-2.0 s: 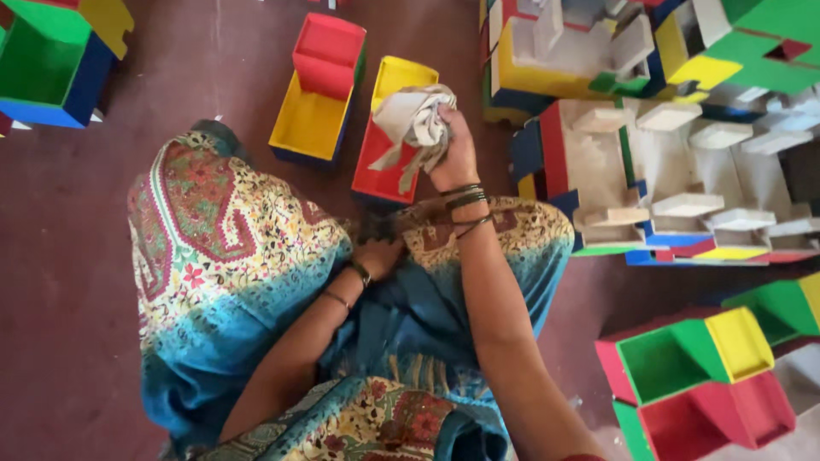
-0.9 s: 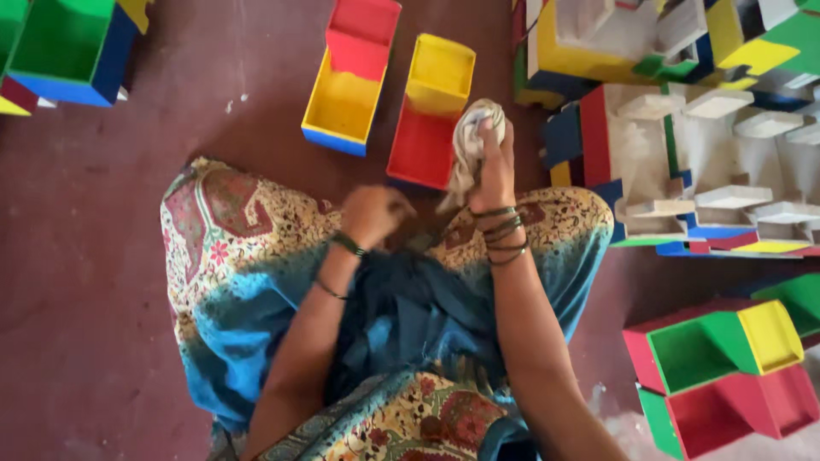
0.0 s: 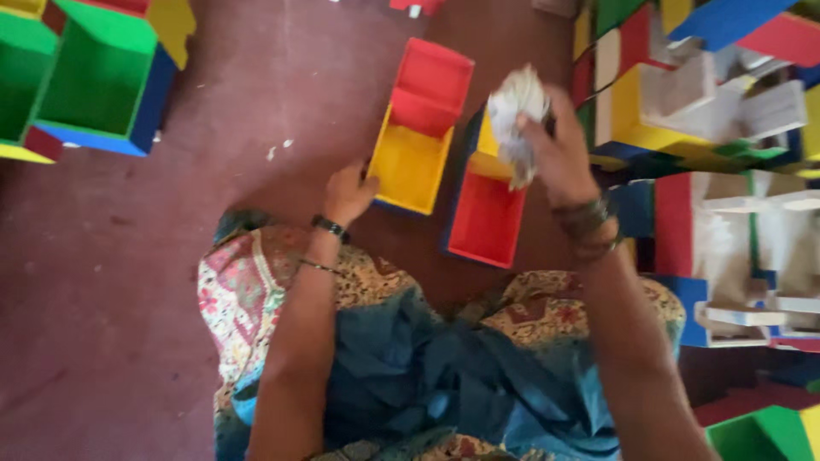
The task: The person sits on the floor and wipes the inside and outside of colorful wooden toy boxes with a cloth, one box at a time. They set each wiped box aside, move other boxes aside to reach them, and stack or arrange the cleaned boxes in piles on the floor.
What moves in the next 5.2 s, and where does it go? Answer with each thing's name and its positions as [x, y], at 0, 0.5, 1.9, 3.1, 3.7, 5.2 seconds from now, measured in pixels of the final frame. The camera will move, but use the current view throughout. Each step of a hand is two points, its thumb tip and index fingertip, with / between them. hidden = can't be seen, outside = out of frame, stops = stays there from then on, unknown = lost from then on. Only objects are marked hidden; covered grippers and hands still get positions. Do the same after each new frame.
crumpled off-white cloth: [518, 122] [419, 98] [415, 132] [377, 183] [395, 183] [448, 224]
wooden toy truck box with green cab, red top and yellow bed: [418, 131] [402, 174] [405, 178] [414, 168] [415, 176] [398, 173]
left hand: [376, 175]/[369, 160] [356, 229]/[351, 200] [378, 185]/[371, 174] [336, 153]/[366, 158] [363, 160]/[377, 161] [360, 173]/[354, 166]
right hand: [521, 119]/[527, 90] [430, 115]/[424, 82] [426, 136]/[412, 117] [388, 197]/[388, 165] [409, 204]/[400, 177] [447, 249]/[443, 222]

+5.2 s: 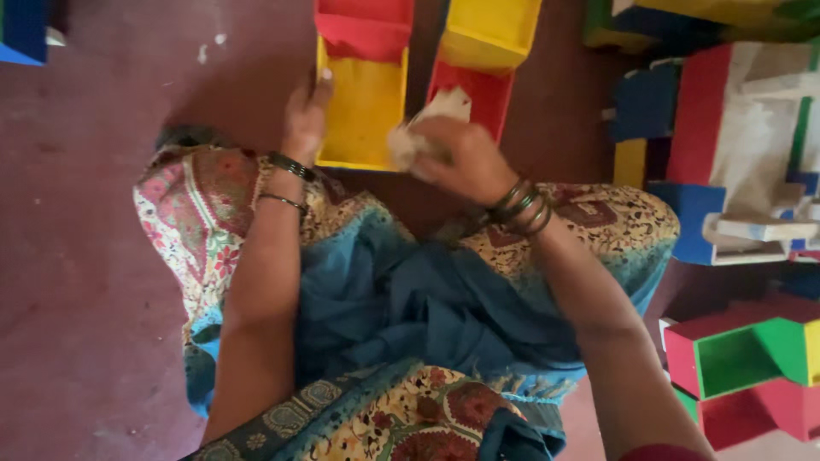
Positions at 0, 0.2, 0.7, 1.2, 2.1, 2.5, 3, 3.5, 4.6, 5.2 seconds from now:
crumpled off-white cloth: [425, 132] [441, 157] [518, 104] [551, 91] outside outside [375, 189] [396, 169] [401, 141] [444, 154]
wooden toy truck box with green cab, red top and yellow bed: [363, 70] [358, 71] [362, 68] [362, 68] [368, 43] [356, 81] [278, 37] [293, 83] [331, 113] [337, 116]
left hand: [325, 74]/[321, 66] [319, 73]/[314, 62] [255, 65]/[282, 49] [257, 98]/[293, 78] [340, 59]/[337, 50] [333, 97]/[355, 77] [283, 92]/[311, 66] [311, 132]/[353, 104] [319, 145]/[350, 124] [343, 161]/[374, 147]
right hand: [426, 162]/[419, 130] [440, 189]/[438, 165] [528, 110]/[538, 86] [554, 92]/[567, 74] outside [370, 35]/outside [378, 254]/[349, 242] [411, 210]/[417, 172] [397, 184]/[401, 139] [452, 173]/[476, 116]

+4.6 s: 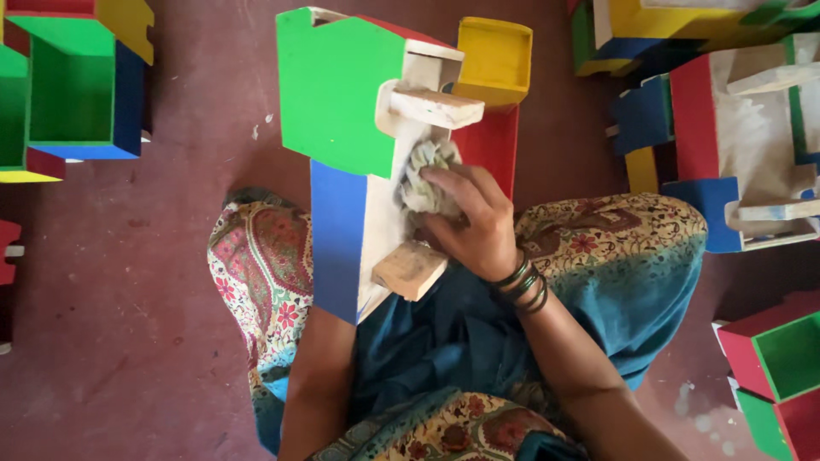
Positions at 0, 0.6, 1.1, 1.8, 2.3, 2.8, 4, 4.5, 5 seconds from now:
crumpled off-white cloth: [429, 177] [467, 184] [479, 171] [495, 153] [405, 212] [462, 223] [426, 269] [400, 173] [430, 144]
wooden toy truck box with green cab, red top and yellow bed: [369, 160] [375, 162] [453, 184] [414, 146] [270, 154] [231, 166] [285, 169] [320, 162] [377, 172]
left hand: [357, 192]/[382, 170] [379, 202]/[404, 188] [415, 204]/[437, 195] [356, 239]/[368, 169] [307, 216]/[344, 152] [261, 210]/[314, 129] [309, 194]/[317, 130] [380, 178]/[391, 130] [419, 180]/[431, 134]
right hand: [429, 215]/[430, 174] [477, 198]/[492, 147] [468, 209]/[454, 189] [450, 195]/[476, 129] [405, 271]/[366, 248] [484, 223]/[468, 191] [464, 244]/[431, 245] [392, 240]/[371, 200] [401, 169]/[363, 159]

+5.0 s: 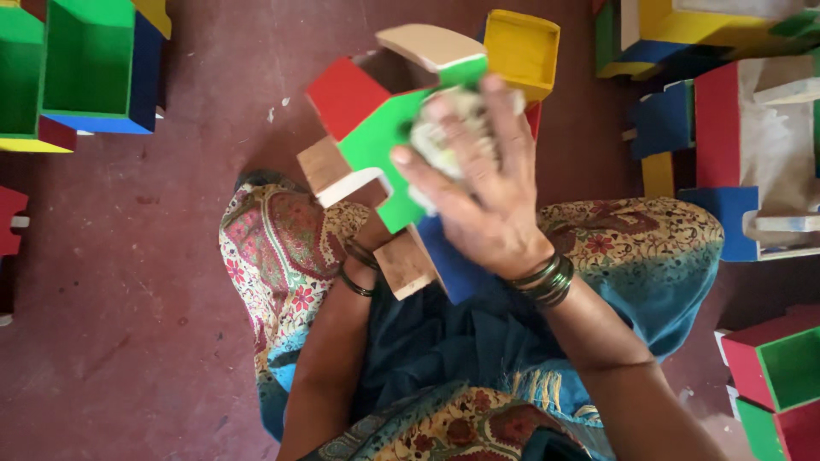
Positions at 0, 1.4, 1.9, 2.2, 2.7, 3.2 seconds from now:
crumpled off-white cloth: [459, 134] [485, 213] [477, 142] [495, 114] [443, 132] [542, 91]
wooden toy truck box with green cab, red top and yellow bed: [404, 160] [428, 138] [398, 144] [408, 144] [436, 194] [424, 163]
left hand: [440, 172]/[453, 126] [415, 206]/[376, 173] [406, 201]/[356, 173] [405, 203]/[362, 178] [422, 223]/[394, 183] [397, 217]/[373, 175]
right hand: [425, 159]/[391, 146] [456, 243]/[448, 204] [485, 167]/[465, 109] [493, 134]/[486, 84] [461, 154]/[407, 112] [547, 89]/[543, 32]

